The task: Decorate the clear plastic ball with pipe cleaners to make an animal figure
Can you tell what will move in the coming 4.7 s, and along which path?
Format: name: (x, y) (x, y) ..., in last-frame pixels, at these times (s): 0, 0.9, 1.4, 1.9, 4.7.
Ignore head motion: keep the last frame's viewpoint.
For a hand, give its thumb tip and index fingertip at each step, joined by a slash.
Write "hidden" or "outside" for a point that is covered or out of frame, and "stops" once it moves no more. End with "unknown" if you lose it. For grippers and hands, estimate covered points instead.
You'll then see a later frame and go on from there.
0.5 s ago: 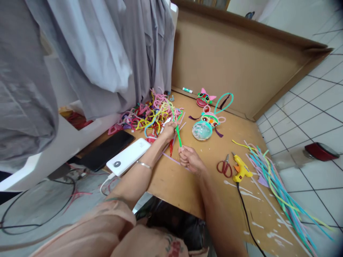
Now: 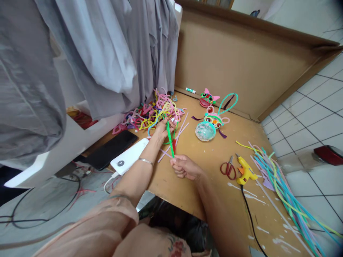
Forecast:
green pipe cleaner: (169, 136) (177, 149) (182, 158) (184, 162) (191, 134)
green pipe cleaner: (170, 138) (178, 152) (182, 160) (185, 164) (193, 136)
left hand: (171, 119)/(169, 120) (173, 117)/(173, 121) (173, 119)/(174, 128) (173, 118)/(176, 128) (207, 155)/(215, 158)
right hand: (171, 159)/(173, 165) (181, 173)/(181, 181) (184, 184)/(182, 190) (187, 192)/(186, 199) unknown

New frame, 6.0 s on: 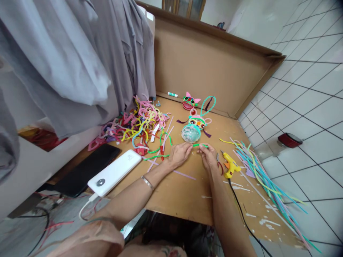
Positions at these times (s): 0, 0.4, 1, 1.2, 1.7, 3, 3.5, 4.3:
green pipe cleaner: (185, 146) (196, 169) (196, 154) (205, 172) (205, 168) (196, 179) (190, 177) (173, 157)
green pipe cleaner: (188, 146) (200, 167) (199, 155) (216, 180) (218, 179) (206, 190) (203, 184) (205, 152)
red tassel: (162, 152) (162, 152) (162, 152) (162, 152) (181, 173) (169, 149) stops
left hand: (192, 147)/(193, 147) (206, 171)/(212, 154) (179, 146)/(184, 144) (178, 139)/(180, 137) (189, 164)/(187, 162) (201, 155)/(197, 158) (198, 162)/(197, 158) (175, 138)/(177, 136)
right hand: (199, 145)/(201, 145) (212, 138)/(210, 144) (222, 141)/(223, 146) (221, 140)/(222, 144) (222, 143)/(226, 145) (200, 142)/(201, 144) (201, 143)/(202, 142) (225, 144)/(230, 146)

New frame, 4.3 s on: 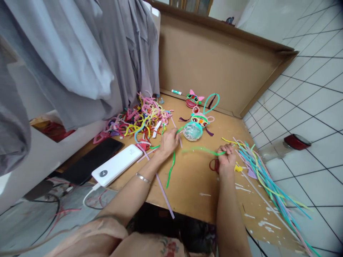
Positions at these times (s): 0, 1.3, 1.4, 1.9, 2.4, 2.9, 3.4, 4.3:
green pipe cleaner: (174, 153) (167, 131) stops
green pipe cleaner: (206, 151) (212, 163) (202, 148) (195, 141) stops
left hand: (177, 135)/(179, 134) (188, 146)/(189, 149) (187, 144)/(188, 148) (189, 140)/(188, 143) (192, 146)/(189, 149) (190, 148)/(186, 151) (188, 145)/(186, 148) (188, 145)/(187, 148)
right hand: (228, 143)/(233, 145) (193, 146)/(190, 146) (194, 145)/(191, 145) (199, 143)/(195, 142) (198, 144)/(194, 143) stops

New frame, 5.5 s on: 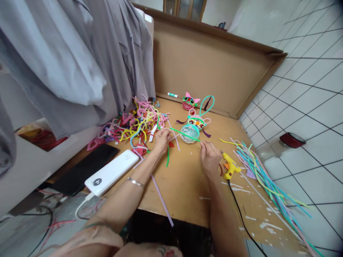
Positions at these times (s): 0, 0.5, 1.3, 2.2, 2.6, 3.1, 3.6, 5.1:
green pipe cleaner: (158, 125) (158, 125) (158, 125) (158, 125) (158, 125) (158, 125) (158, 125) (172, 142)
green pipe cleaner: (185, 135) (188, 127) (197, 127) (191, 146) (192, 142) (192, 144) (192, 142) (181, 184)
left hand: (171, 130)/(170, 133) (167, 125)/(165, 128) (186, 137)/(184, 140) (190, 146)/(190, 146) (187, 143)/(187, 145) (189, 147)/(190, 146) (188, 142)/(186, 145) (168, 123)/(165, 129)
right hand: (202, 144)/(200, 144) (215, 141)/(212, 144) (199, 142)/(200, 145) (193, 149)/(189, 151) (210, 141)/(208, 140) (196, 146)/(193, 145) (198, 145)/(195, 146) (192, 145)/(191, 145)

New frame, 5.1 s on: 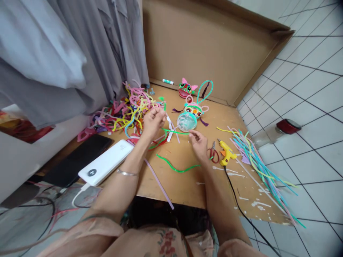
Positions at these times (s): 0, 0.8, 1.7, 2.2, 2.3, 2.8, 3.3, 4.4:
green pipe cleaner: (169, 131) (165, 139) (167, 136) (167, 133) (167, 133) (176, 141) (182, 148) (186, 152)
left hand: (164, 110)/(161, 117) (184, 133)/(183, 134) (187, 134)/(186, 134) (184, 132)/(184, 133) (183, 132)/(183, 135) (180, 127)/(179, 130) (182, 127)/(179, 131) (186, 129)/(183, 130)
right hand: (189, 133)/(188, 133) (196, 134)/(193, 131) (195, 135)/(191, 136) (197, 130)/(199, 132) (195, 130)/(198, 133) (187, 135)/(189, 137) (191, 132)/(194, 135) (192, 132)/(196, 134)

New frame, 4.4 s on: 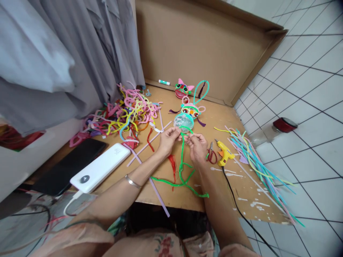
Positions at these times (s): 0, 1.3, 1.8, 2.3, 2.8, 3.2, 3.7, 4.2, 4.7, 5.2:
green pipe cleaner: (183, 153) (180, 155) (182, 156) (182, 156) (182, 157) (181, 156) (181, 156) (182, 156) (184, 154) (190, 154)
left hand: (183, 130)/(180, 131) (176, 128)/(178, 130) (178, 129)/(179, 129) (176, 129)/(177, 130) (176, 131)/(179, 129) (177, 130)/(178, 127) (177, 130)/(179, 127) (178, 130)/(179, 128) stops
right hand: (189, 133)/(193, 136) (183, 139)/(184, 142) (185, 137)/(185, 140) (184, 136)/(186, 140) (186, 135)/(188, 138) stops

